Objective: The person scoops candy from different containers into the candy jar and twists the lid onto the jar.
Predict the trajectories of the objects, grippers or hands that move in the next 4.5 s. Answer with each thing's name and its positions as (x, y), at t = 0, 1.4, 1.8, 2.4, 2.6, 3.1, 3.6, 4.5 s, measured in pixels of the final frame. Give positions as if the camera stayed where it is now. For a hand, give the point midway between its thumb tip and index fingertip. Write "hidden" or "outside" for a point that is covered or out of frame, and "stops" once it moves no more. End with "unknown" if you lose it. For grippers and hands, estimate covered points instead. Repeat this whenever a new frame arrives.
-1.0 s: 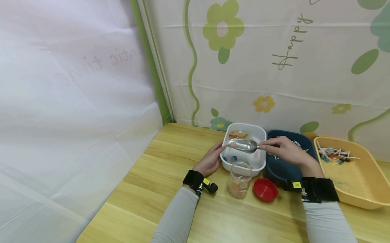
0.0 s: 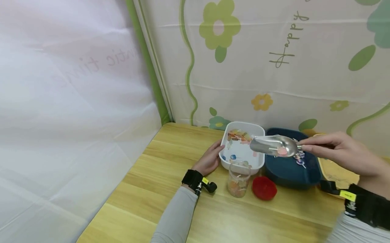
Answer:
metal scoop: (277, 146) (273, 154) (261, 153) (238, 149) (238, 145) (237, 150) (239, 147) (280, 132)
blue lollipop: (233, 157) (233, 157) (233, 157) (226, 148) (227, 143) (224, 149) (229, 147) (280, 137)
right hand: (305, 147) (296, 156) (274, 153) (250, 152) (249, 149) (252, 152) (254, 150) (306, 139)

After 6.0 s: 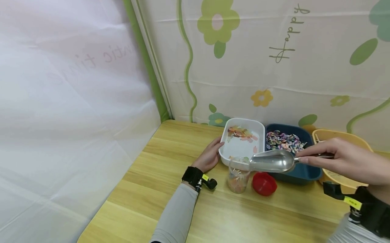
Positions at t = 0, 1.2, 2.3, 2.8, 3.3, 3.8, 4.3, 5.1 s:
metal scoop: (275, 161) (240, 153) (237, 147) (238, 142) (249, 125) (269, 120) (278, 152) (271, 161)
pale cream lollipop: hidden hidden hidden (226, 140) (234, 122) (269, 125) (283, 159) hidden
right hand: (303, 159) (251, 154) (254, 149) (256, 145) (267, 132) (294, 130) (309, 151) (297, 158)

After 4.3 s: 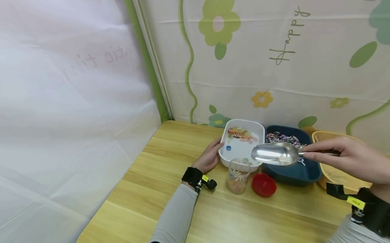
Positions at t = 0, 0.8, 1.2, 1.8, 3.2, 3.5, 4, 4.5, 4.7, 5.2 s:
metal scoop: (278, 154) (271, 162) (265, 151) (237, 147) (238, 144) (243, 137) (269, 128) (281, 146) (279, 155) (274, 168)
blue lollipop: (229, 148) (229, 148) (229, 148) (225, 146) (230, 146) (234, 138) (276, 136) (290, 155) (289, 163) (253, 169)
right hand: (308, 153) (297, 160) (283, 152) (247, 150) (255, 148) (261, 142) (295, 136) (313, 150) (311, 157) (298, 166)

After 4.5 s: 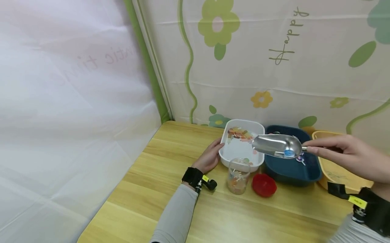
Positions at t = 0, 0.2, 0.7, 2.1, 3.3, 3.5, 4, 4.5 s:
metal scoop: (280, 146) (279, 155) (274, 167) (243, 156) (241, 142) (247, 134) (264, 124) (272, 142)
blue lollipop: (289, 153) (288, 161) (252, 168) hidden hidden hidden hidden hidden
orange lollipop: hidden hidden hidden hidden (228, 142) (232, 132) (264, 130) (276, 148)
right hand: (312, 149) (310, 156) (298, 166) (252, 158) (256, 146) (262, 141) (286, 135) (300, 147)

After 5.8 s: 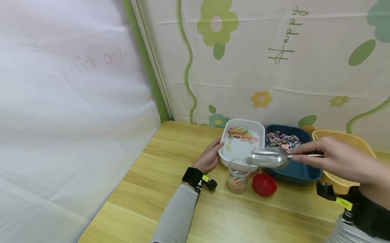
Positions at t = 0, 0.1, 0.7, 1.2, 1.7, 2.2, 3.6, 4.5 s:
metal scoop: (270, 157) (268, 150) (239, 145) (235, 149) (238, 144) (244, 134) (273, 150) (272, 165)
yellow lollipop: (228, 147) (228, 147) (226, 146) (224, 148) (229, 145) (235, 135) (280, 155) hidden
right hand: (294, 158) (290, 153) (251, 149) (249, 150) (255, 146) (263, 139) (303, 151) (296, 163)

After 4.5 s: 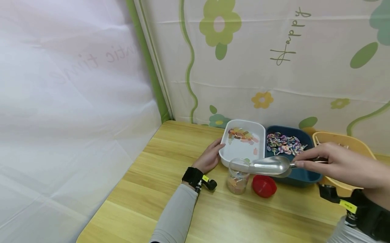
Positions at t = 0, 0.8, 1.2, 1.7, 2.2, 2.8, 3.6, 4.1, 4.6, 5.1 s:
metal scoop: (272, 166) (275, 148) (261, 148) (252, 148) (252, 145) (250, 142) (240, 147) (253, 151) (237, 146) (238, 142)
right hand: (297, 164) (295, 152) (275, 150) (263, 150) (262, 148) (258, 146) (253, 150) (262, 151) (249, 149) (248, 147)

